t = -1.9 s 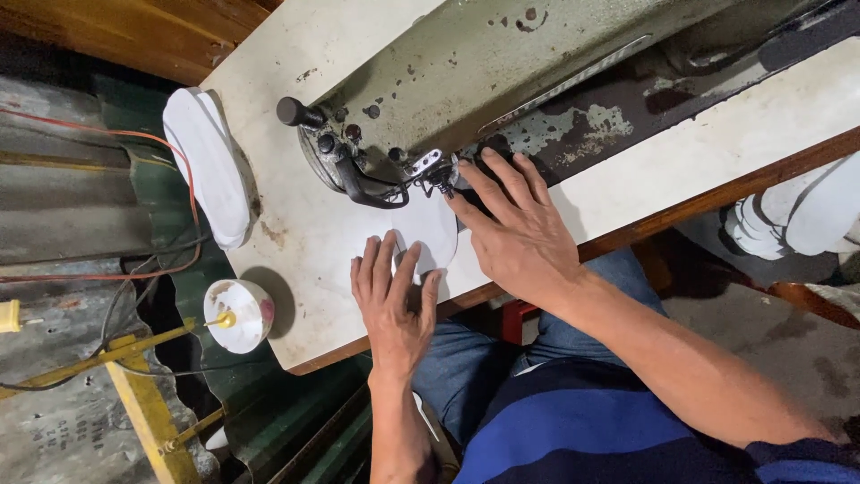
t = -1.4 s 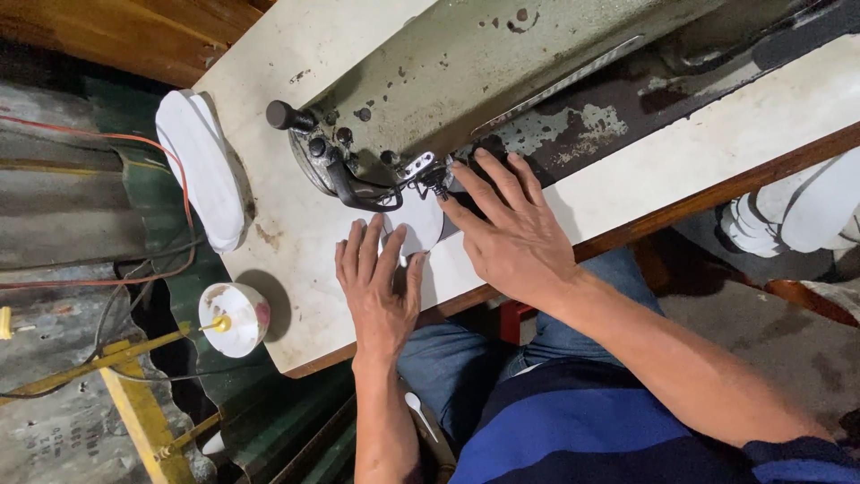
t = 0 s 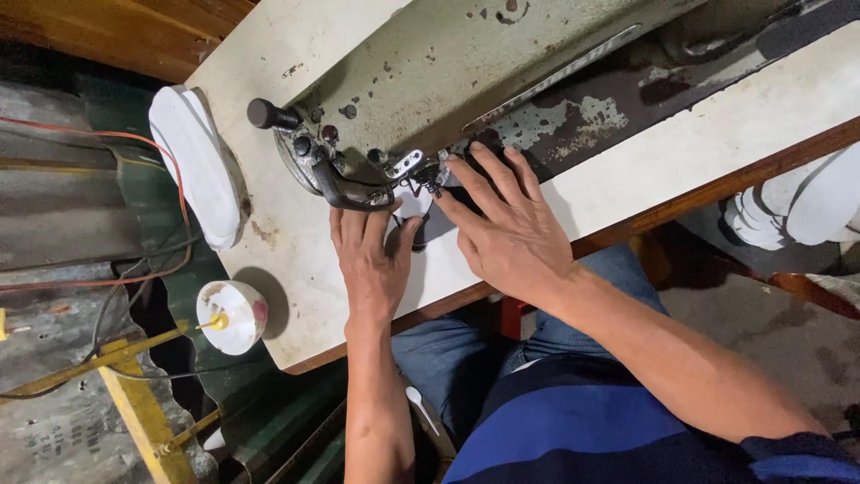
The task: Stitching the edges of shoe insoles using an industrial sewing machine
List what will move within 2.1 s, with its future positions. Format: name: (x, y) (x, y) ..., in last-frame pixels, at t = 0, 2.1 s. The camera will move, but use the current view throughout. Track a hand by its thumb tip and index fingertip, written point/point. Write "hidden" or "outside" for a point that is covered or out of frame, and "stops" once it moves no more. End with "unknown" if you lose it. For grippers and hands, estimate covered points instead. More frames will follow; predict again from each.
white shoe insole: (410, 202) (334, 176)
left hand: (417, 217)/(398, 201) (410, 231)/(379, 187)
right hand: (465, 228)/(438, 193) outside

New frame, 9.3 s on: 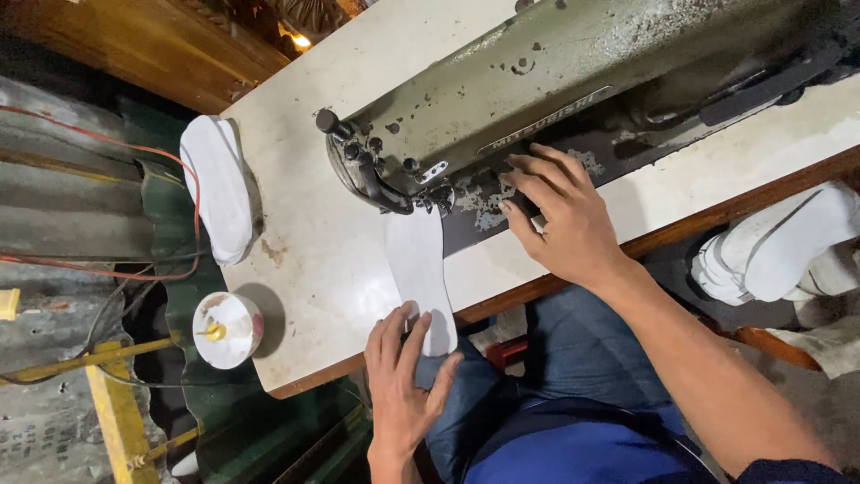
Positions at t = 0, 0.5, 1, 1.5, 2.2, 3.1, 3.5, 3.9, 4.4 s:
white shoe insole: (419, 274) (422, 267) (430, 251) (434, 241) (428, 232) (450, 222) (433, 222) (428, 218) (415, 217)
white shoe insole: (795, 242) (795, 242) (795, 242) (795, 242) (795, 242) (795, 242) (795, 242) (795, 235) (846, 252)
left hand: (458, 353)/(429, 315) (451, 342)/(430, 312) (476, 319)/(453, 298) (475, 300)/(455, 273) (464, 282)/(438, 256) (445, 262)/(436, 233) (434, 257)/(406, 221) (432, 243)/(399, 196) (417, 235)/(392, 199)
right hand: (505, 203)/(502, 176) (503, 205)/(502, 181) (506, 206)/(503, 181) (507, 205)/(504, 182) (505, 205)/(502, 184) (645, 297)/(639, 279) (737, 262)/(795, 258) (746, 271)/(801, 258) (855, 289)/(843, 298)

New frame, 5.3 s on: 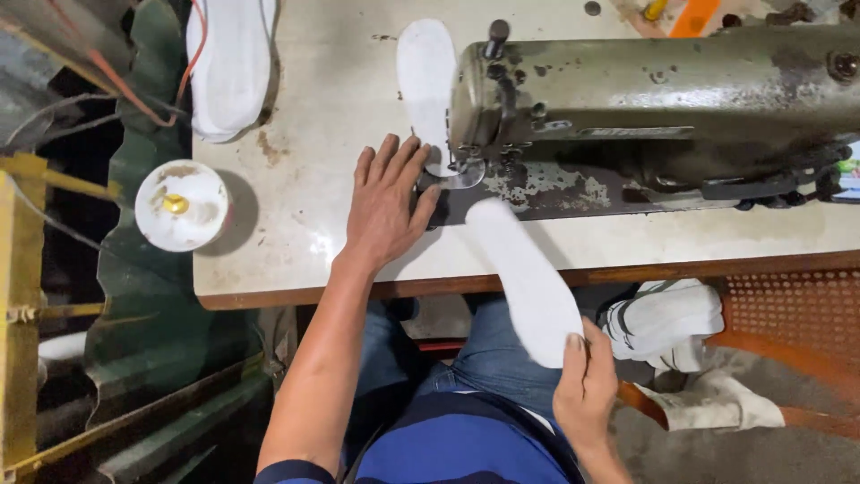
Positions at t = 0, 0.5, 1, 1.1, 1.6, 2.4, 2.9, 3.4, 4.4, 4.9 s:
white shoe insole: (427, 97) (421, 90) (422, 86) (421, 85) (419, 81) (406, 95) (393, 90) (280, 37) (287, 54) (287, 54)
white shoe insole: (527, 282) (460, 265) (455, 253) (455, 252) (454, 243) (458, 231) (472, 221) (473, 216) (461, 209) (459, 207)
left hand: (434, 187)/(426, 145) (446, 193)/(423, 146) (443, 186)/(425, 141) (444, 186)/(427, 141) (431, 175)/(406, 142) (407, 178)/(393, 150) (388, 175)/(388, 150) (293, 106)/(278, 78) (446, 272)/(432, 226) (443, 261)/(428, 223)
right hand: (571, 344)/(574, 325) (483, 317)/(478, 302) (472, 305)/(466, 289) (469, 303)/(463, 290) (449, 339)/(458, 318) (475, 268)/(481, 247) (478, 276)/(480, 246) (476, 274)/(477, 236) (468, 270)/(472, 220) (469, 262)/(480, 214)

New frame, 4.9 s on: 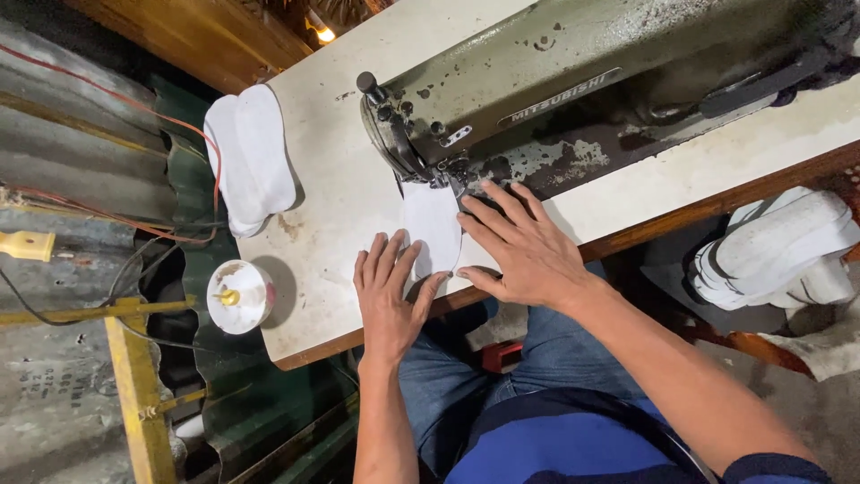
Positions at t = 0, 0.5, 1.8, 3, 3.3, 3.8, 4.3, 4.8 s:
white shoe insole: (431, 225) (431, 219) (431, 211) (414, 193) (412, 192) (394, 181) (388, 212) (405, 226)
left hand: (445, 275)/(419, 245) (444, 269)/(420, 239) (400, 208)/(397, 187) (393, 180)/(385, 157) (393, 180)/(379, 158) (390, 182)/(372, 167) (382, 234)/(370, 218) (409, 271)/(393, 253)
right hand: (462, 271)/(457, 223) (456, 249)/(458, 211) (457, 243)/(459, 202) stops

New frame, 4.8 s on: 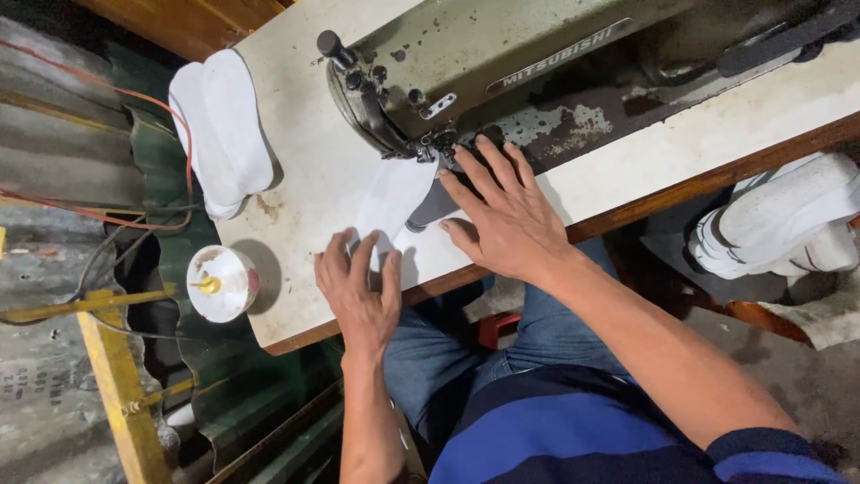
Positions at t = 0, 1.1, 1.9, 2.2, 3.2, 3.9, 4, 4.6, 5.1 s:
white shoe insole: (390, 204) (425, 223) (430, 209) (430, 204) (428, 193) (426, 184) stops
left hand: (395, 254)/(378, 234) (465, 295)/(438, 263) (468, 275)/(443, 247) (465, 269)/(442, 242) (457, 246)/(435, 221) (456, 228)/(434, 206) (455, 225)/(432, 204) (452, 217)/(425, 193) (448, 210)/(415, 181)
right hand: (444, 223)/(442, 177) (464, 208)/(445, 181) (474, 208)/(444, 181) (472, 209)/(444, 181) (470, 208)/(445, 180) (471, 203)/(448, 175) stops

